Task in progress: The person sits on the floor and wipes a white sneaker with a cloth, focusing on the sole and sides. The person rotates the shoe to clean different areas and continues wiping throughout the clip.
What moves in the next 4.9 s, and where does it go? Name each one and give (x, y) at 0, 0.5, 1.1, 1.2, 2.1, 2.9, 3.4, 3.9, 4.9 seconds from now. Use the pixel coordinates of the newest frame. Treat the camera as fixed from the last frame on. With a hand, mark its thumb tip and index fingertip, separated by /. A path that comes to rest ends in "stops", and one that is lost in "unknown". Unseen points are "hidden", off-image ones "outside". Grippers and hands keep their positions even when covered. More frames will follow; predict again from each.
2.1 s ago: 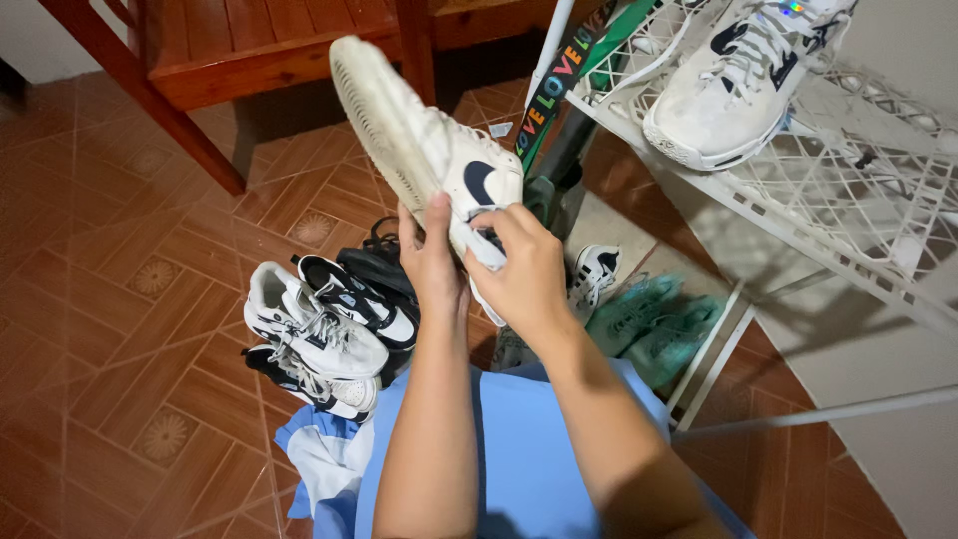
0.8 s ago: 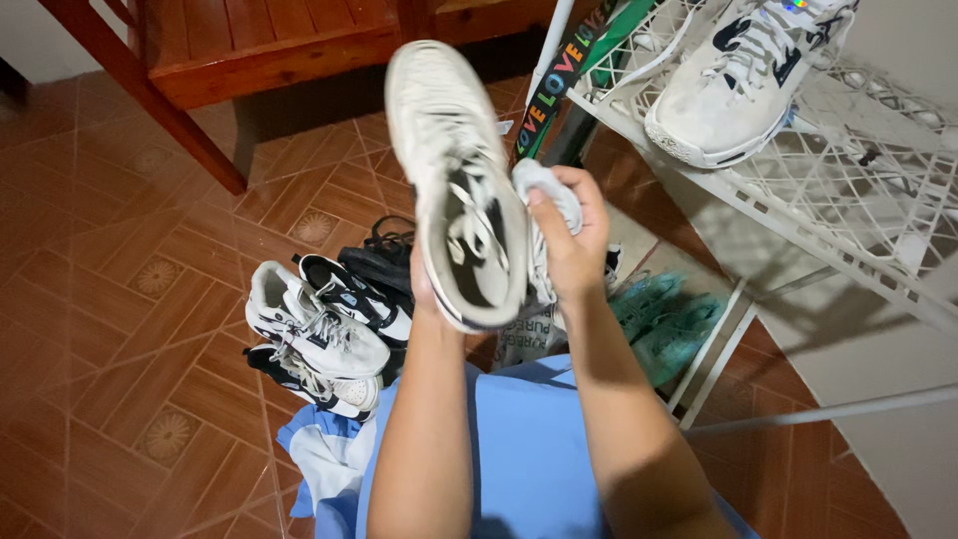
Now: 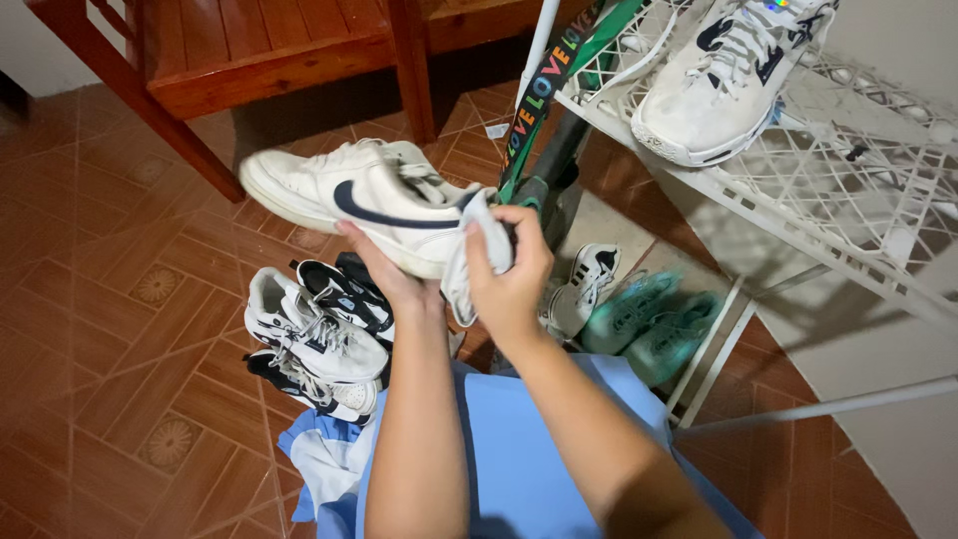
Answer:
white sneaker with navy swoosh: (371, 198) (450, 154) (387, 192) (386, 189) (447, 198) (462, 211) (458, 201) (443, 163) (492, 181)
white patterned wiping cloth: (479, 244) (520, 219) (463, 228) (464, 230) (531, 209) (540, 203) (538, 206) (533, 209) (528, 204)
left hand: (342, 229)/(375, 189) (450, 212)/(416, 177) (360, 223)/(405, 190) (357, 223)/(398, 188) (411, 215)/(445, 196) (417, 212)/(454, 198) (414, 214)/(459, 199) (436, 203)/(419, 179) (500, 230)/(460, 203)
right hand: (471, 228)/(487, 217) (509, 203)/(526, 190) (438, 272)/(441, 248) (451, 263)/(460, 240) (520, 201)/(528, 191) (528, 196)/(542, 185) (528, 199)/(532, 189) (523, 201)/(538, 187) (520, 204)/(528, 181)

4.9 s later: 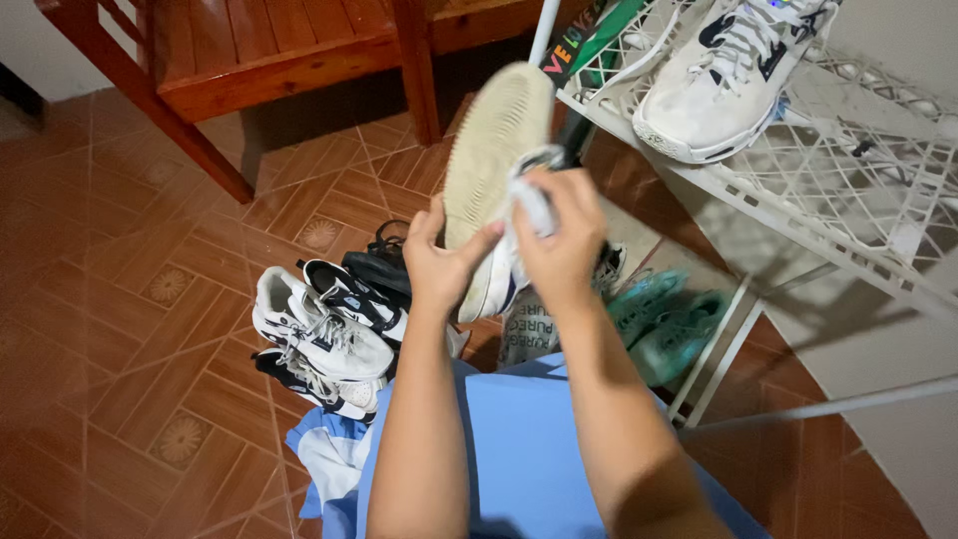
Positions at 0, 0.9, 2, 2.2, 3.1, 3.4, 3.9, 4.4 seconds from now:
white sneaker with navy swoosh: (494, 180) (531, 223) (495, 203) (491, 203) (512, 218) (491, 203) (508, 224) (484, 202)
white patterned wiping cloth: (528, 202) (588, 188) (532, 215) (525, 214) (572, 198) (530, 214) (574, 201) (517, 215)
left hand: (502, 229)/(462, 202) (530, 257)/(492, 217) (496, 234)/(464, 212) (494, 232)/(465, 208) (512, 252)/(479, 212) (496, 235)/(449, 206) (504, 258)/(477, 216) (490, 237)/(454, 207)
right hand: (521, 202)/(528, 179) (577, 180)/(592, 166) (520, 208)/(531, 185) (512, 211)/(521, 189) (561, 176)/(580, 174) (518, 196)/(535, 190) (564, 175)/(580, 177) (510, 207)/(525, 196)

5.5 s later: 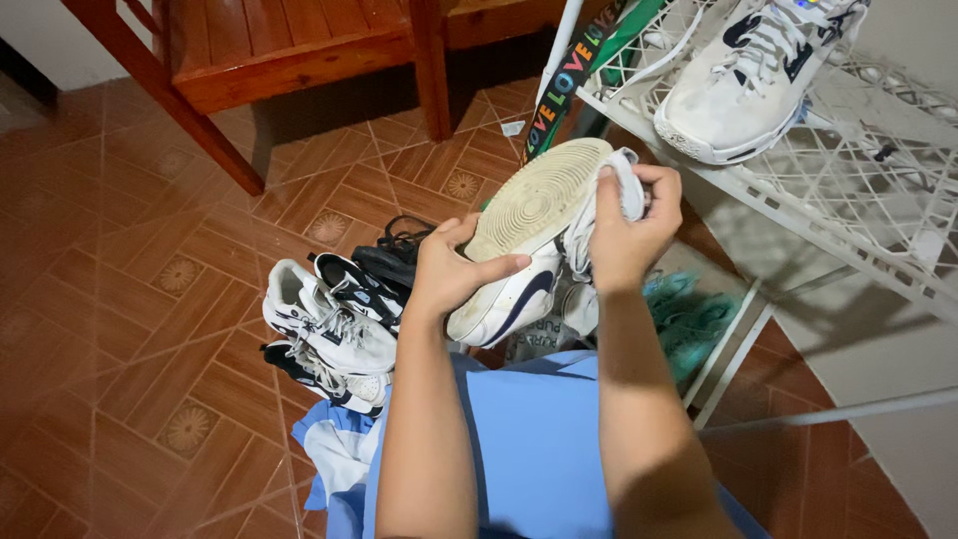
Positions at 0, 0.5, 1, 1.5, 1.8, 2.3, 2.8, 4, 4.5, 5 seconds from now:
white sneaker with navy swoosh: (531, 237) (497, 202) (539, 247) (522, 223) (492, 196) (542, 238) (522, 216) (522, 224) (504, 215) (539, 248)
white patterned wiping cloth: (614, 195) (516, 217) (639, 192) (578, 200) (515, 218) (638, 189) (574, 196) (577, 199) (548, 198) (637, 188)
left hand: (522, 266)/(501, 223) (503, 232)/(468, 208) (528, 279)/(508, 235) (520, 251)/(491, 216) (492, 230)/(464, 205) (531, 272)/(508, 224) (523, 249)/(492, 215) (520, 248)/(494, 222) (506, 244)/(491, 214) (517, 281)/(497, 230)
right hand: (606, 170)/(626, 174) (507, 218)/(521, 204) (642, 165)/(659, 170) (570, 183)/(590, 183) (503, 217)/(518, 201) (644, 160)/(660, 164) (571, 184)/(591, 179) (567, 188)/(586, 178) (536, 200)/(542, 185) (642, 162)/(646, 151)

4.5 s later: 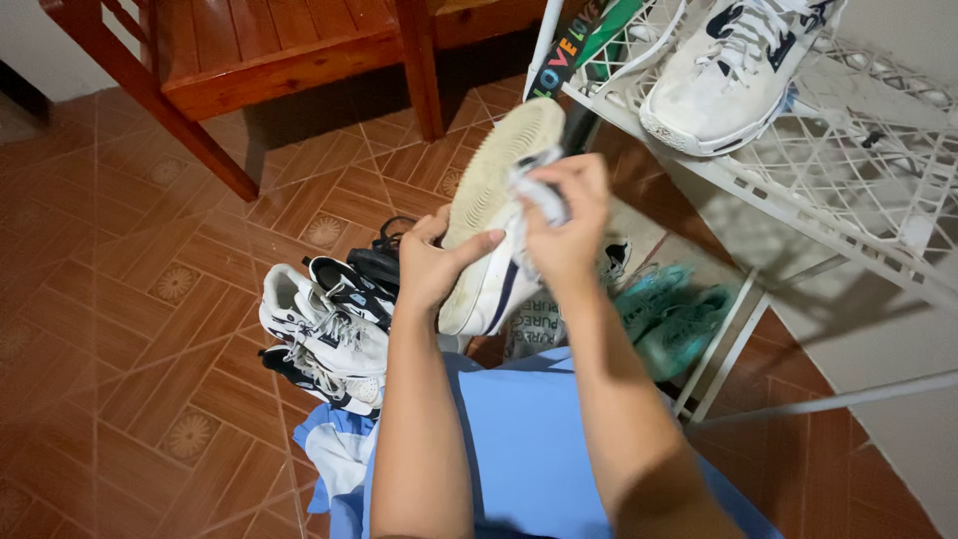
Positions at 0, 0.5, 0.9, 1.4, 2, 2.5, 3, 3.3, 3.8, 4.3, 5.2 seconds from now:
white sneaker with navy swoosh: (494, 213) (529, 245) (493, 212) (524, 230) (565, 272) (514, 242) (480, 253) (476, 250) (471, 244) (459, 235) (450, 230)
white patterned wiping cloth: (536, 195) (625, 181) (537, 192) (611, 182) (671, 178) (568, 206) (535, 213) (513, 213) (525, 222) (515, 215) (509, 216)
left hand: (496, 242)/(480, 212) (508, 278)/(487, 227) (495, 240)/(470, 214) (506, 263)/(496, 215) (510, 303)/(539, 260) (501, 232)/(483, 186) (473, 223)/(456, 198) (479, 228)/(462, 203) (417, 220)/(410, 203) (390, 216)/(392, 198) (377, 223)/(380, 208)
right hand: (525, 196)/(529, 181) (630, 155)/(633, 144) (523, 197)/(532, 178) (595, 159)/(613, 147) (623, 223)/(655, 136) (522, 225)/(558, 170) (509, 207)/(521, 183) (491, 210)/(500, 194) (505, 201)/(509, 193) (504, 192)/(518, 192) (494, 200)/(508, 194)

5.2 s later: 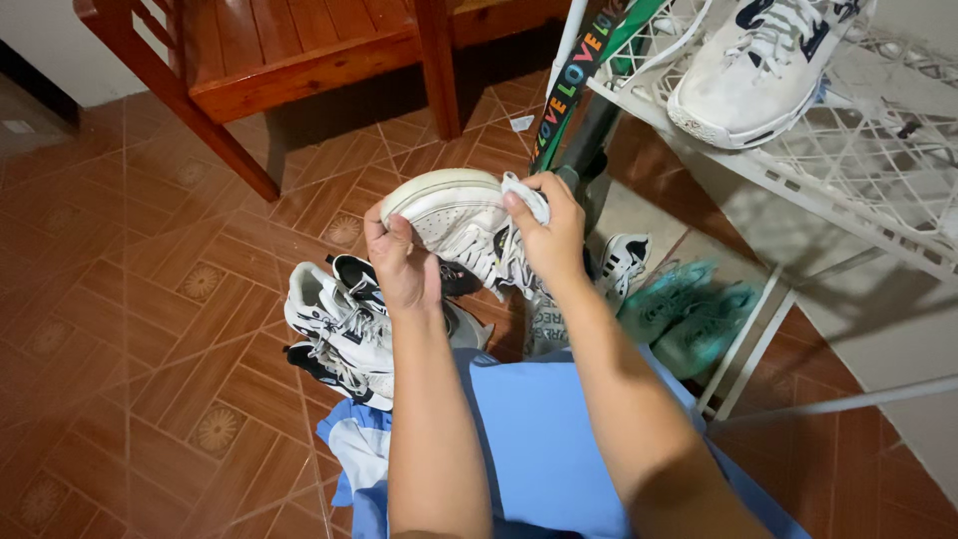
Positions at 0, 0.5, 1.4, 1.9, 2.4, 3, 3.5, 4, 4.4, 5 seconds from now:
white patterned wiping cloth: (522, 213) (526, 216) (537, 215) (554, 236) (486, 244) (551, 238) (524, 218) (487, 236) (533, 222) (525, 218)
left hand: (392, 221)/(394, 207) (388, 227)/(394, 204) (391, 228)/(396, 208) (373, 233)/(377, 210) (446, 222)/(433, 203) (356, 240)/(362, 217) (388, 234)/(387, 211) (457, 225)/(440, 204) (382, 232)/(380, 212) (386, 228)/(384, 210)
right hand: (508, 197)/(521, 191) (514, 192)/(521, 192) (518, 198)/(529, 192) (534, 205)/(541, 206) (468, 230)/(478, 210) (531, 206)/(543, 199) (510, 196)/(520, 192) (474, 222)/(482, 200) (518, 201)/(526, 196) (511, 196)/(520, 195)

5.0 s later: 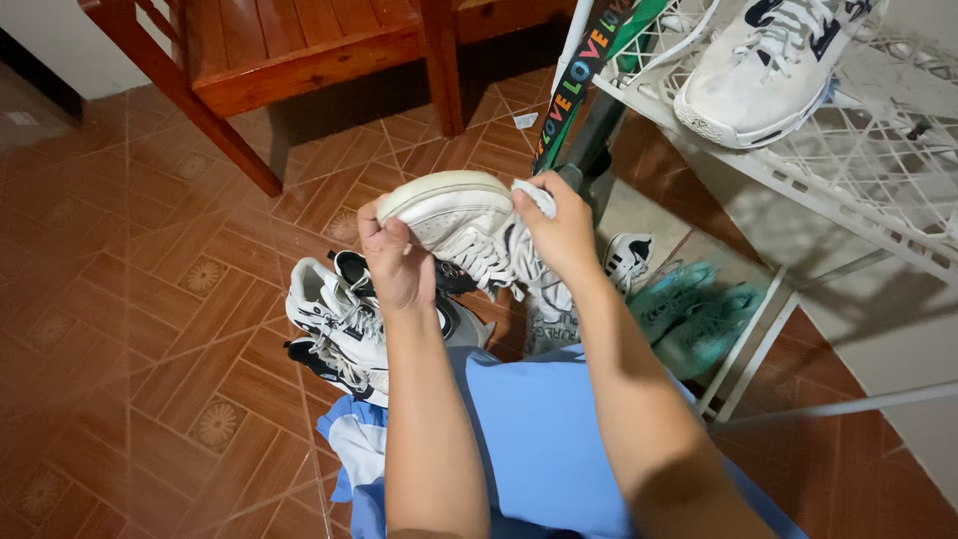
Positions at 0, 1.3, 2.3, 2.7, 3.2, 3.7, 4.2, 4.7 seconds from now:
white sneaker with navy swoosh: (464, 226) (442, 213) (457, 197) (461, 196) (436, 197) (448, 196) (451, 194) (439, 196)
white patterned wiping cloth: (530, 214) (568, 245) (558, 237) (570, 201) (523, 207) (546, 208) (557, 215) (510, 208)
left hand: (389, 223)/(387, 205) (315, 240)/(331, 210) (432, 198)/(409, 211) (455, 196)/(434, 180) (481, 201)/(402, 192) (464, 199)/(415, 182) (462, 201)/(424, 179) (473, 199)/(409, 191)
right hand: (515, 192)/(525, 191) (568, 167)/(563, 178) (534, 195)/(559, 161) (572, 164)/(591, 156) (512, 198)/(523, 179) (546, 169)/(567, 158) (571, 162)/(581, 165) (505, 199)/(522, 178)

